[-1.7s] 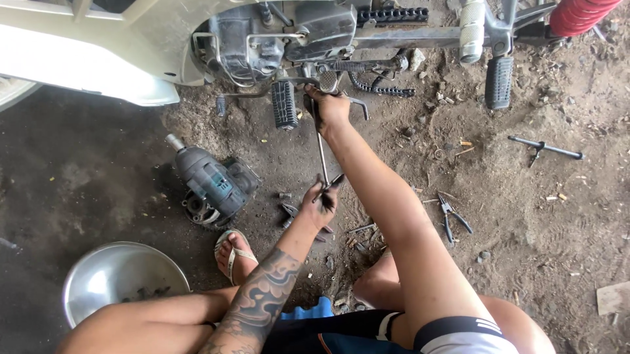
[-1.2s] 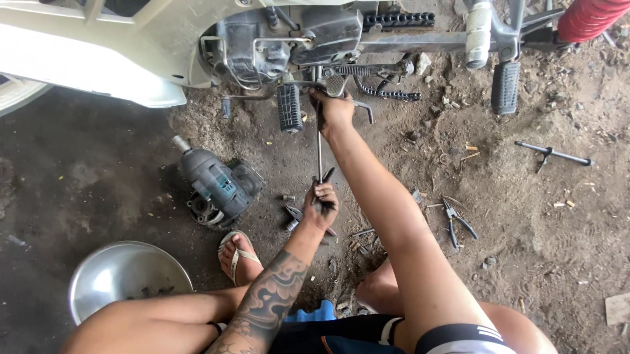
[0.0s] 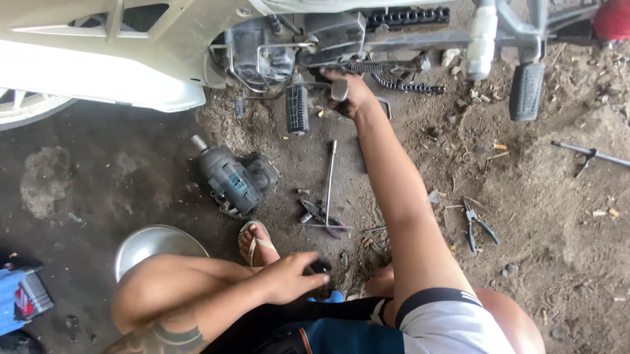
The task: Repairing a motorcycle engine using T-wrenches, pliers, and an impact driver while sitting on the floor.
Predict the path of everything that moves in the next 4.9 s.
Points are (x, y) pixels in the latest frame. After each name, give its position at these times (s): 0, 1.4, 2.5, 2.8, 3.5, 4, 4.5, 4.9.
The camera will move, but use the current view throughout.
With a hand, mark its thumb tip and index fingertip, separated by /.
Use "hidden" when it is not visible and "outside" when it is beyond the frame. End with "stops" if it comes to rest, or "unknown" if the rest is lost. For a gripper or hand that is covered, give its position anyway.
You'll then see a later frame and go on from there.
small dark bolt: hidden hidden hidden hidden (356, 162) (395, 134) (336, 178) (331, 184)
left hand: (323, 280)/(325, 270) (312, 273)/(310, 246) (314, 280)/(317, 254) (318, 282)/(322, 256) (315, 289)/(319, 262) (306, 288)/(307, 259) (257, 272)/(249, 243) (273, 293)/(271, 252)
right hand: (325, 71)/(323, 73) (329, 65)/(325, 72) (326, 77)/(323, 73) (330, 85)/(322, 87) (358, 166)/(359, 160) (395, 137)/(401, 133) (340, 180)/(336, 177) (341, 180)/(346, 182)

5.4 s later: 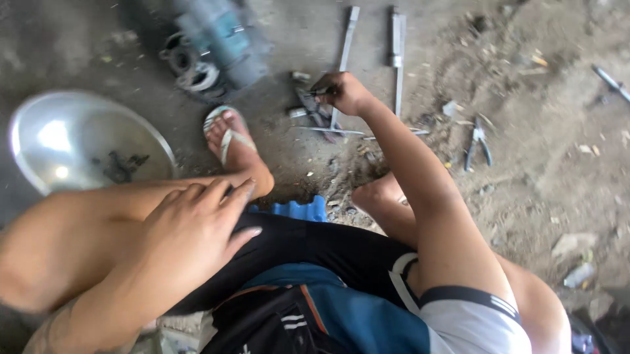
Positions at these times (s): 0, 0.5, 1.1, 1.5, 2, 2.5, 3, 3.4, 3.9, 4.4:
small dark bolt: (317, 92) (203, 141) hidden hidden hidden hidden hidden hidden hidden hidden
left hand: (249, 231)/(247, 183) (305, 244)/(298, 232) outside outside outside outside outside outside outside outside
right hand: (319, 101)/(315, 91) (204, 111)/(205, 108) outside outside outside outside outside outside outside outside

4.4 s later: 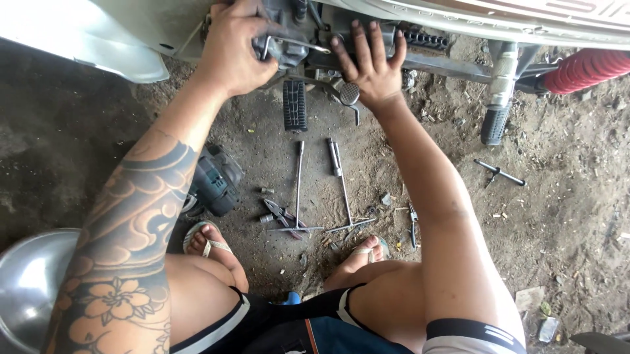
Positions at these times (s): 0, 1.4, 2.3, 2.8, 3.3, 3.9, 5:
left hand: (282, 51)/(288, 37) (281, 41)/(287, 22) (345, 66)/(376, 15) (340, 67)/(375, 15) (346, 54)/(369, 24) (347, 58)/(364, 6) (322, 51)/(333, 21)
right hand: (352, 40)/(334, 37) (350, 85)/(367, 81) (340, 87)/(339, 73) (336, 81)/(338, 68) (357, 76)/(348, 67) (360, 78)/(356, 67) (414, 13)/(407, 23)

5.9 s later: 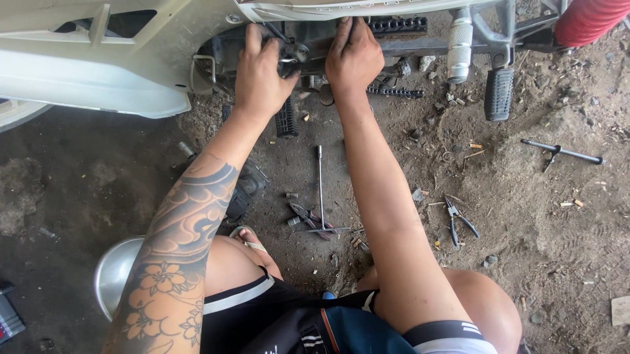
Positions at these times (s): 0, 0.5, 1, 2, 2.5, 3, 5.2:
T-handle wrench with thicker socket: (369, 181) (369, 181) (369, 181) (369, 181) (366, 140) (412, 211) (357, 37)
left hand: (291, 70)/(279, 50) (293, 87)/(282, 62) (291, 120)/(280, 102) (323, 148)/(316, 136) (323, 82)/(314, 69) (287, 42)/(269, 21) unknown

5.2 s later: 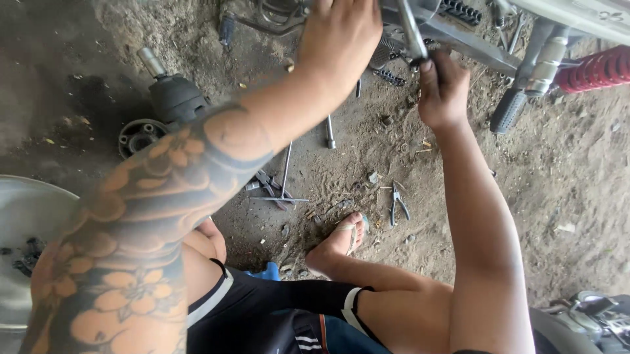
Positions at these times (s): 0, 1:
T-handle wrench with thicker socket: (411, 29) (399, 69)
right hand: (425, 60)/(416, 69) (418, 76)/(416, 86)

